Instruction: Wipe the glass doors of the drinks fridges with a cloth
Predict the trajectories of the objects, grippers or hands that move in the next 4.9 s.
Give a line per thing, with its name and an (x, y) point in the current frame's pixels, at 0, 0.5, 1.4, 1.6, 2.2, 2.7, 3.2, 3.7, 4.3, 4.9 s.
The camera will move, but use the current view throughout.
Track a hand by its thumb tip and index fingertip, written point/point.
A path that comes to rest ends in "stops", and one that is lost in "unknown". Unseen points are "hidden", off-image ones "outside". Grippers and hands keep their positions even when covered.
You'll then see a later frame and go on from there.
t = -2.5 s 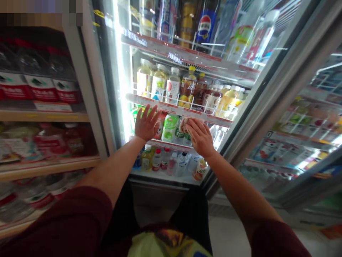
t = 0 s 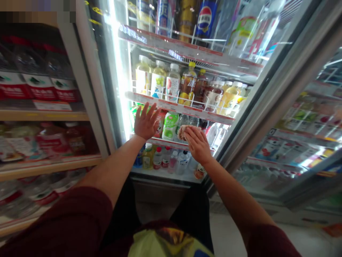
pale pink cleaning cloth: (186, 132) (185, 134) (185, 139) (185, 140) (185, 142) (185, 144) (194, 121) (211, 104) (209, 125) (201, 123)
left hand: (158, 121)/(161, 108) (158, 121)/(160, 109) (158, 121)/(160, 108) (158, 121)/(160, 108) (158, 121)/(160, 108) (157, 121)/(160, 108) (157, 121)/(159, 109) (157, 121)/(160, 109) (157, 121)/(160, 109) (170, 127)/(168, 113)
right hand: (190, 141)/(183, 133) (189, 144)/(183, 135) (188, 148)/(182, 140) (189, 149)/(182, 141) (189, 151)/(182, 144) (188, 152)/(182, 144) (193, 130)/(184, 123) (204, 120)/(202, 106) (207, 134)/(202, 124) (198, 134)/(196, 122)

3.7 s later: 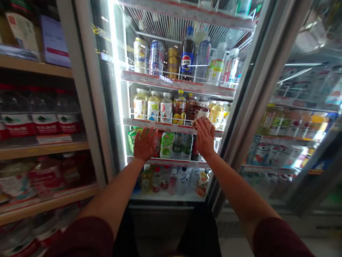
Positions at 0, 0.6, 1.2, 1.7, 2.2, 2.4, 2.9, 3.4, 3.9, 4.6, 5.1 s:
pale pink cleaning cloth: (201, 122) (202, 140) (196, 139) (180, 149) (174, 138) (168, 123) (155, 123) (140, 121) (130, 118) (121, 127) (118, 122)
left hand: (156, 141)/(158, 131) (156, 141)/(158, 131) (168, 146)/(166, 134) (178, 161)/(187, 154) (179, 151)/(184, 140) (176, 140)/(178, 127) (164, 140)/(164, 128) (153, 138)/(149, 125) (144, 134)/(139, 121) (136, 139)/(128, 127) (135, 132)/(125, 122)
right hand: (198, 136)/(194, 124) (203, 148)/(196, 139) (194, 149)/(191, 139) (199, 148)/(198, 138) stops

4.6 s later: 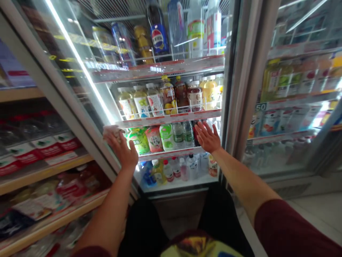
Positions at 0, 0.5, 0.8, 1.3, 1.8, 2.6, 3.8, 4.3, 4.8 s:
pale pink cleaning cloth: (113, 133) (107, 128) (102, 120) (114, 119) (133, 123) (151, 121) (177, 120) (182, 116) (188, 126)
left hand: (132, 140)/(120, 131) (128, 134)/(115, 127) (125, 128)/(112, 120) (137, 130)/(126, 119) (152, 136)/(144, 124) (163, 139)/(161, 126) (183, 138)/(186, 126) (188, 135)/(191, 122) (191, 141)/(195, 130)
right hand: (198, 136)/(194, 126) (198, 136)/(194, 126) (198, 136)/(195, 126) (198, 136)/(195, 126) (198, 136)/(194, 126) (198, 136)/(195, 126) (207, 119)/(205, 106) stops

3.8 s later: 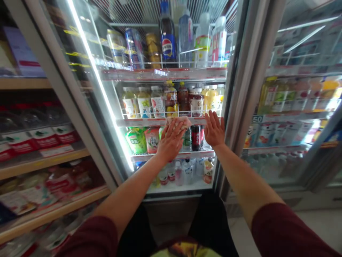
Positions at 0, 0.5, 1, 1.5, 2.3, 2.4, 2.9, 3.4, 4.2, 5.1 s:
pale pink cleaning cloth: (178, 124) (182, 120) (188, 130) (170, 138) (135, 138) (133, 140) (139, 131) (160, 118) (183, 117) (148, 113)
left hand: (182, 141)/(186, 130) (187, 138)/(191, 127) (189, 145)/(195, 135) (170, 149)/(175, 139) (145, 151)/(141, 138) (145, 152)/(141, 138) (154, 145)/(149, 131) (167, 134)/(168, 123) (184, 133)/(190, 121) (152, 129)/(154, 117)

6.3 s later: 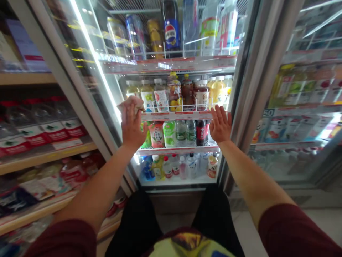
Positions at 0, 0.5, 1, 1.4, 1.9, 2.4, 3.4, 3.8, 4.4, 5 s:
pale pink cleaning cloth: (131, 106) (145, 102) (158, 106) (161, 104) (165, 103) (164, 106) (166, 107) (166, 104) (166, 114) (167, 113)
left hand: (147, 122)/(142, 108) (156, 120)/(155, 107) (163, 122)/(166, 111) (166, 121)/(168, 111) (168, 121)/(171, 111) (168, 122)/(171, 113) (170, 126)/(174, 115) (169, 123)/(172, 112) (170, 129)/(175, 121) (170, 129)/(175, 120)

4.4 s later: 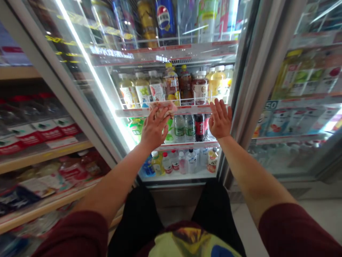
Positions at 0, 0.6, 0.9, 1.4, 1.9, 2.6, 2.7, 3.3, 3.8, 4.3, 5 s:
pale pink cleaning cloth: (162, 109) (164, 108) (164, 116) (164, 120) (163, 110) (151, 100) (156, 108) (156, 104) (155, 100) (159, 108) (157, 106)
left hand: (167, 124)/(172, 116) (167, 124)/(172, 115) (167, 131)/(171, 123) (167, 134)/(172, 127) (166, 125)/(170, 116) (158, 119)/(159, 108) (160, 123)/(163, 113) (161, 121)/(164, 111) (159, 118)/(161, 108) (163, 124)/(167, 115) (161, 121)/(164, 113)

